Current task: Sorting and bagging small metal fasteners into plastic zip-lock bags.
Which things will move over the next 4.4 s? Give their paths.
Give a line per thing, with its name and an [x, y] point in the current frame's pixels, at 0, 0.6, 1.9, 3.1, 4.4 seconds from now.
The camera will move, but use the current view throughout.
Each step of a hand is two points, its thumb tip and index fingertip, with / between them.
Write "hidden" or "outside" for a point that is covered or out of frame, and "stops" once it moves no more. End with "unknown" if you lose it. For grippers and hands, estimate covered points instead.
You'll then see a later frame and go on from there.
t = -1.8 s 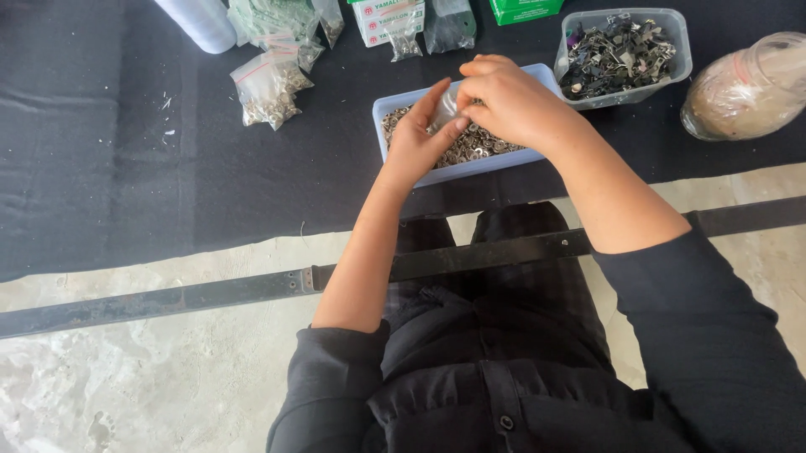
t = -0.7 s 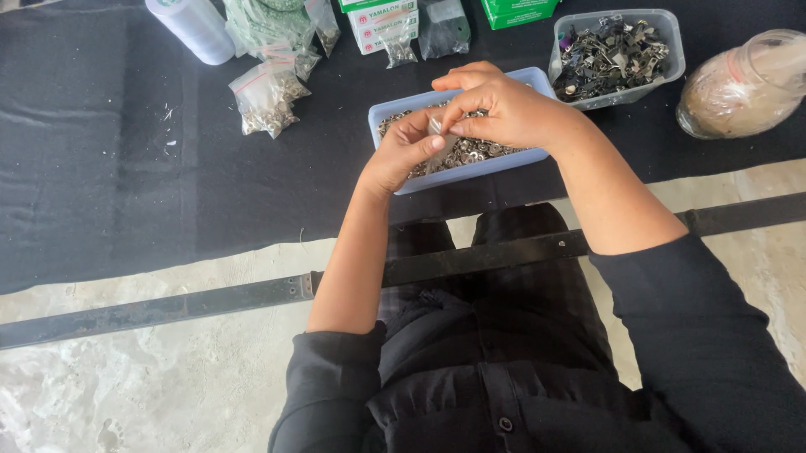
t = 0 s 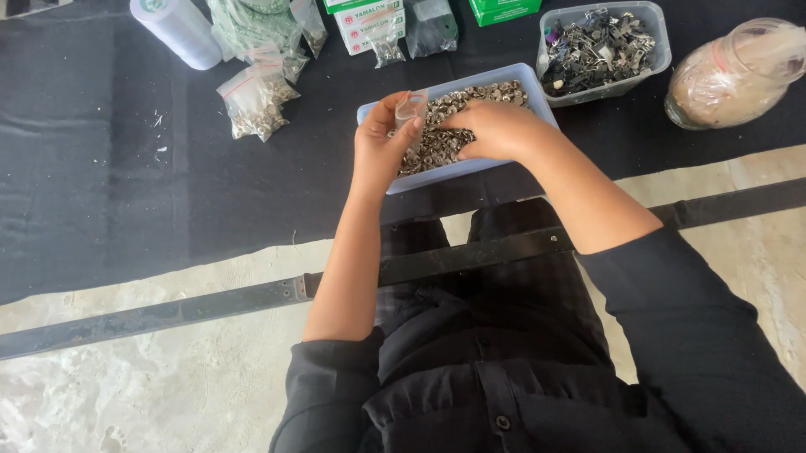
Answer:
handful of silver metal fasteners: hidden [481, 113] [444, 94] [439, 88] hidden
left hand: [422, 121]/[409, 97] [424, 130]/[417, 103] [432, 131]/[427, 103] stops
right hand: [459, 159]/[445, 129] [478, 115]/[470, 104] [445, 99]/[431, 93] [447, 96]/[421, 100] [465, 109]/[430, 115]

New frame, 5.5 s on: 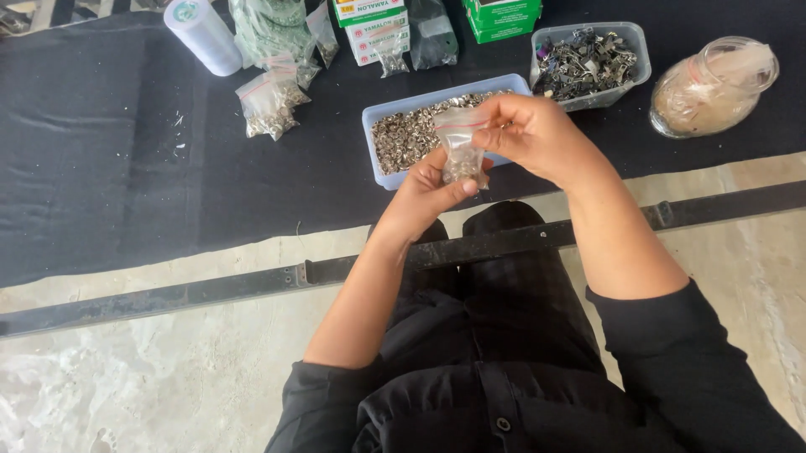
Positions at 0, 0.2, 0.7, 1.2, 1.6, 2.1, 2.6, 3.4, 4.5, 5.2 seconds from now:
small clear zip-lock bag: [462, 147] [469, 154] [472, 183] [469, 201] [312, 169] [239, 136] [245, 111] stops
left hand: [482, 186]/[479, 149] [487, 188]/[483, 161] [470, 193]/[488, 195] [500, 230]/[497, 218] [330, 184]/[332, 175] [243, 148]/[249, 145] [240, 123]/[226, 103] [335, 196]/[307, 156] [349, 214]/[336, 186] [346, 209]/[332, 179]
right hand: [473, 138]/[475, 117] [476, 137]/[477, 126] [475, 164]/[476, 157] [474, 190]/[479, 183] [529, 167]/[528, 158] [554, 186]/[545, 182] [551, 182]/[544, 178] [553, 182]/[549, 176] [749, 58]/[748, 54] outside

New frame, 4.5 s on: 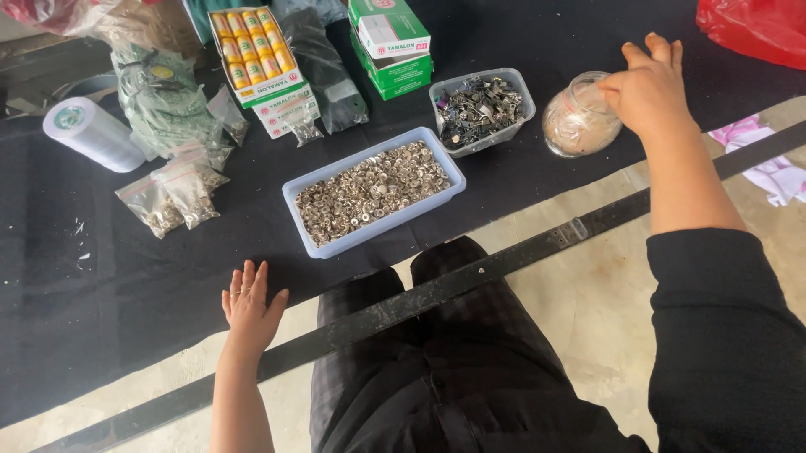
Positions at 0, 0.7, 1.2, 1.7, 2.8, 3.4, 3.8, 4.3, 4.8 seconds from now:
small clear zip-lock bag: hidden [597, 49] [396, 237] [387, 272] [406, 333] [371, 319] [368, 320] [358, 314] [311, 182]
left hand: [282, 291]/[265, 265] [277, 289]/[257, 261] [396, 277]/[401, 227] [396, 274]/[396, 260] [429, 359]/[431, 311] [372, 322]/[387, 294] [368, 325]/[383, 294] [355, 315]/[371, 285] [334, 189]/[308, 168]
right hand: [600, 88]/[599, 85] [634, 54]/[630, 49] [430, 225]/[423, 228] [432, 264]/[423, 248] [403, 353]/[430, 349] [382, 234]/[360, 226] [328, 229]/[318, 225] [379, 187]/[380, 187] [372, 210]/[364, 181]

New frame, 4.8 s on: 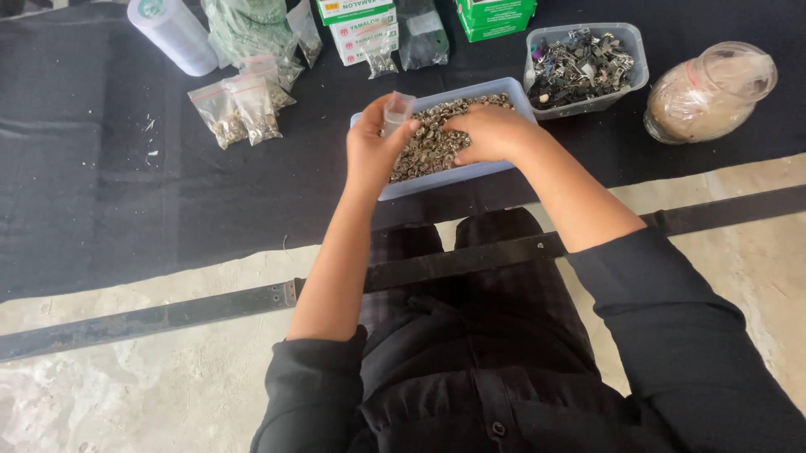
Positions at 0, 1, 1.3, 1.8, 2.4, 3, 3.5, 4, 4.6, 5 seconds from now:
small clear zip-lock bag: [397, 115] [401, 124] [400, 124] [404, 124] [407, 124] [407, 126] [409, 125] [408, 128] [411, 129] [421, 133]
left hand: [421, 126]/[396, 99] [425, 136]/[401, 107] [426, 137]/[401, 107] [430, 138]/[405, 107] [433, 141]/[409, 110] [430, 140]/[408, 110] [432, 140]/[409, 110] [427, 138]/[408, 110] [430, 141]/[411, 110] [436, 150]/[420, 115]
right hand: [451, 158]/[447, 125] [425, 160]/[430, 141] [468, 132]/[462, 130] [484, 154]/[465, 121] [495, 125]/[484, 121] [485, 119]/[469, 98] [469, 154]/[452, 123] [479, 122]/[472, 109] [484, 106]/[476, 94] [474, 114]/[466, 101]

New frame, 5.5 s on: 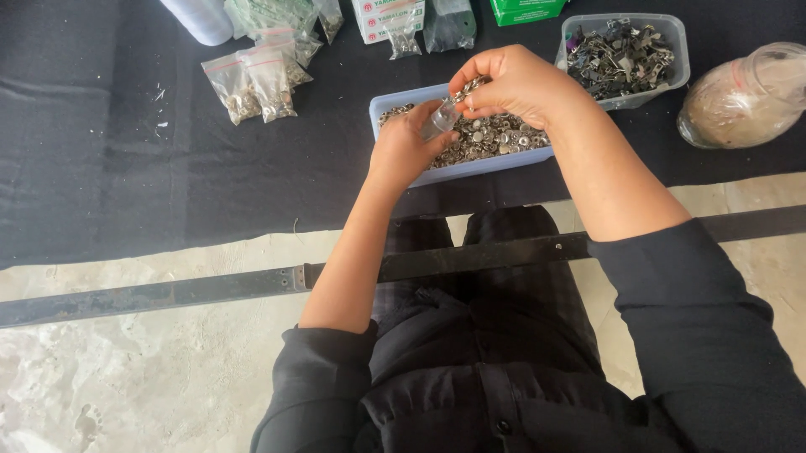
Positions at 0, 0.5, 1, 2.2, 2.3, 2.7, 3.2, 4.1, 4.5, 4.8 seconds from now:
right hand: [467, 103]/[452, 93] [460, 102]/[450, 91] [452, 98]/[445, 89] [448, 104]/[436, 101] [456, 98]/[435, 100] [451, 92]/[436, 98] [474, 153]/[461, 122] [511, 101]/[503, 88] [498, 97]/[489, 85] [501, 94]/[490, 82]

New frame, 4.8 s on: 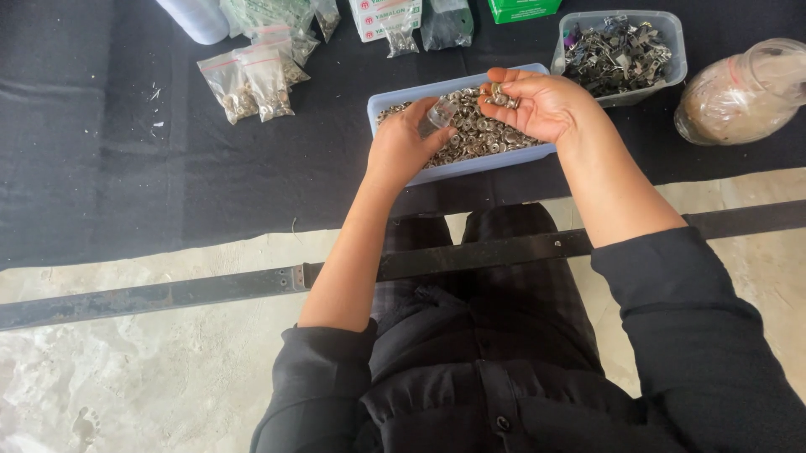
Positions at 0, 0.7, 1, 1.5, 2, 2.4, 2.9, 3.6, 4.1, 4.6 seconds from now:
handful of silver metal fasteners: [499, 96] [481, 79] [464, 80] [458, 84] [455, 90] [451, 94] hidden hidden hidden hidden
right hand: [500, 88]/[489, 76] [475, 81]/[467, 73] [457, 89]/[447, 82] [452, 93]/[442, 87] [452, 92]/[443, 89] [455, 91]/[444, 89] [453, 93]/[440, 91] [453, 90]/[437, 93] [448, 92]/[431, 100] [463, 80]/[440, 85]

